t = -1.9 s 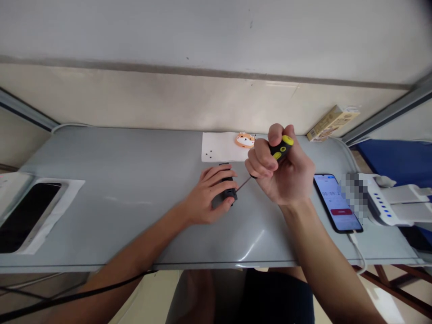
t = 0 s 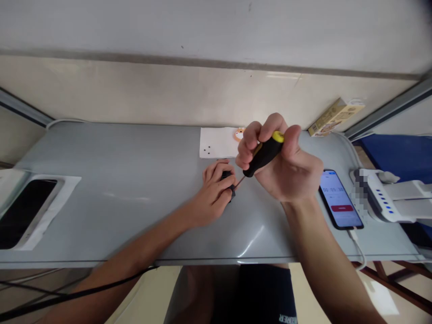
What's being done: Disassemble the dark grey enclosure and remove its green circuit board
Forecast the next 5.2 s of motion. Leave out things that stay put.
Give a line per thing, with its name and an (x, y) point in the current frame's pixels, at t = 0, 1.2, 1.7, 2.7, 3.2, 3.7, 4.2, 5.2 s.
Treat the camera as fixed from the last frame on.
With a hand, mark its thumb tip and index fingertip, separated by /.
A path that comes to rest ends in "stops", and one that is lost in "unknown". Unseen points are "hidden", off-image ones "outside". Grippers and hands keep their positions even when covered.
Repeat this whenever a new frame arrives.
black and yellow screwdriver: (261, 158) (267, 160) (259, 159) (266, 159) (268, 155) (269, 153) (271, 148) (258, 162)
left hand: (226, 188)/(235, 194) (227, 192)/(235, 193) (227, 192)/(236, 193) (227, 191)/(237, 191) (227, 191)/(236, 193) (227, 191)/(236, 191) (211, 171)/(221, 164) (219, 190)/(229, 183)
right hand: (298, 118)/(274, 144) (302, 113)/(282, 146) (300, 124)/(279, 140) (293, 133)/(280, 142) (302, 124)/(279, 144) (299, 127)/(279, 145) (299, 117)/(274, 138) (291, 137)/(269, 146)

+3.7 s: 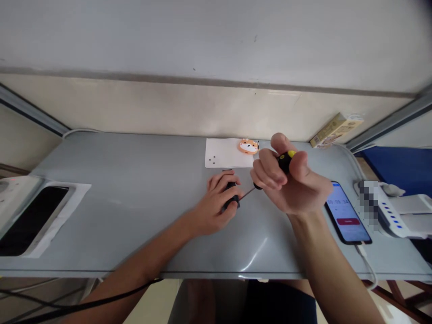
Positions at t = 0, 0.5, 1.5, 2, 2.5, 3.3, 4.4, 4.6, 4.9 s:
black and yellow screwdriver: (277, 168) (277, 163) (266, 176) (275, 170) (293, 155) (269, 162) (259, 156) (265, 163) (261, 164)
dark grey enclosure base with circuit board: (231, 192) (230, 192) (229, 193) (230, 192) (233, 191) (243, 192) stops
dark grey enclosure cover: (232, 187) (232, 189) (231, 189) (232, 188) (236, 187) (245, 186) stops
left hand: (233, 201)/(241, 201) (217, 181)/(227, 174) (225, 200)/(235, 193) (235, 209)/(237, 200) (233, 206)/(237, 197) (233, 194)/(231, 190) stops
right hand: (304, 147)/(286, 160) (304, 137)/(280, 154) (297, 155)/(276, 161) (304, 137)/(274, 164) (335, 122)/(300, 142) (303, 132)/(278, 153) (299, 121)/(265, 134) (293, 136)/(271, 151) (303, 126)/(262, 151)

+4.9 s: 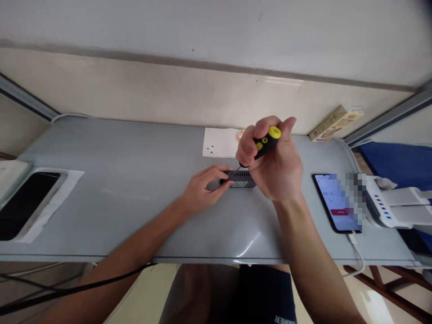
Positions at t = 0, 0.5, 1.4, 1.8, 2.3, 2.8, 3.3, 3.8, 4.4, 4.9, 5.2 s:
black and yellow screwdriver: (261, 148) (262, 144) (262, 148) (272, 146) (270, 147) (269, 145) (264, 144) (264, 144) (270, 144) (288, 137) (281, 144)
left hand: (230, 183)/(228, 181) (230, 184)/(228, 182) (230, 183)/(228, 181) (230, 184)/(227, 182) (230, 184)/(228, 181) (230, 183)/(227, 182) (230, 183)/(228, 181) (229, 182)/(227, 176) (229, 183)/(228, 174) (214, 146)/(216, 148) (214, 146)/(215, 149)
right hand: (306, 106)/(262, 135) (282, 119)/(269, 136) (307, 111)/(277, 136) (310, 113)/(281, 135) (302, 117)/(280, 136) (295, 119)/(273, 133) (296, 115)/(270, 130) (296, 116)/(270, 130) (329, 108)/(277, 137) (319, 116)/(315, 122) (303, 129)/(301, 129)

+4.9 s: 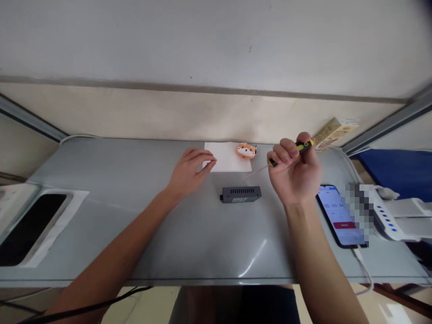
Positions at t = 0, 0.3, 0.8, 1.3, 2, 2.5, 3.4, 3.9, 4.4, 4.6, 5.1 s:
black and yellow screwdriver: (284, 157) (280, 159) (292, 156) (259, 238) (259, 201) (259, 200) (292, 161) (253, 167) stops
dark grey enclosure base with circuit board: (240, 196) (240, 196) (240, 196) (228, 205) (232, 205) (228, 194) (223, 191) stops
dark grey enclosure cover: (242, 191) (242, 191) (242, 191) (231, 201) (236, 200) (236, 193) (248, 194) stops
left hand: (214, 164)/(217, 164) (214, 162)/(215, 164) (222, 204)/(227, 182) (213, 218)/(223, 210) (228, 199)/(232, 189) (231, 208)/(232, 178) (225, 204)/(229, 174) (230, 202)/(233, 182) (231, 201)/(232, 185) (230, 202)/(232, 189) (213, 169)/(215, 170)
right hand: (312, 137)/(308, 144) (299, 145)/(298, 147) (321, 135)/(301, 147) (248, 237)/(247, 225) (247, 205)/(244, 195) (249, 202)/(253, 196) (297, 134)/(277, 153) (261, 148)/(254, 166) (256, 152)/(250, 169) (256, 152)/(250, 170) (261, 149)/(254, 167)

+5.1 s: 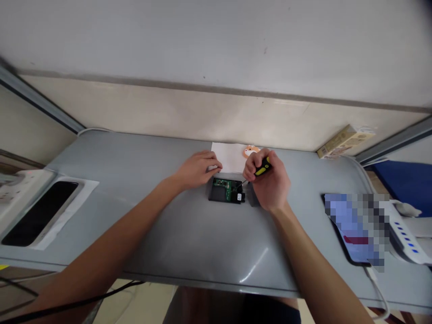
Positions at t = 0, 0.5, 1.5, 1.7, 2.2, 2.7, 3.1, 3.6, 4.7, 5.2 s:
left hand: (219, 168)/(221, 170) (218, 161)/(218, 166) (237, 204)/(243, 184) (236, 201)/(244, 184) (234, 201)/(240, 184) (234, 202)/(241, 183) (238, 201)/(243, 183) (235, 200)/(242, 185) stops

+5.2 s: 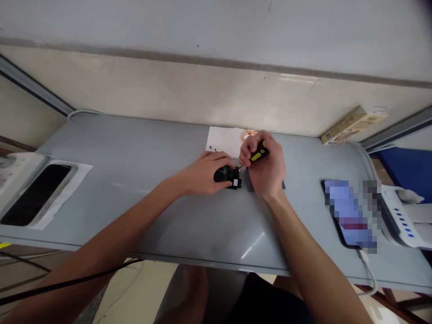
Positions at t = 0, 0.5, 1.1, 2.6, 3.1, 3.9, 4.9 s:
black and yellow screwdriver: (255, 155) (275, 148) (277, 147) (218, 136) (221, 134) stops
left hand: (230, 183)/(237, 171) (234, 166)/(232, 170) (230, 140)/(230, 143) (212, 163)/(214, 167) stops
right hand: (271, 128)/(256, 153) (306, 119)/(288, 142) (311, 125)/(296, 142) (237, 99)/(219, 127) (232, 102)/(223, 121) (246, 100)/(226, 127) (245, 99)/(226, 127)

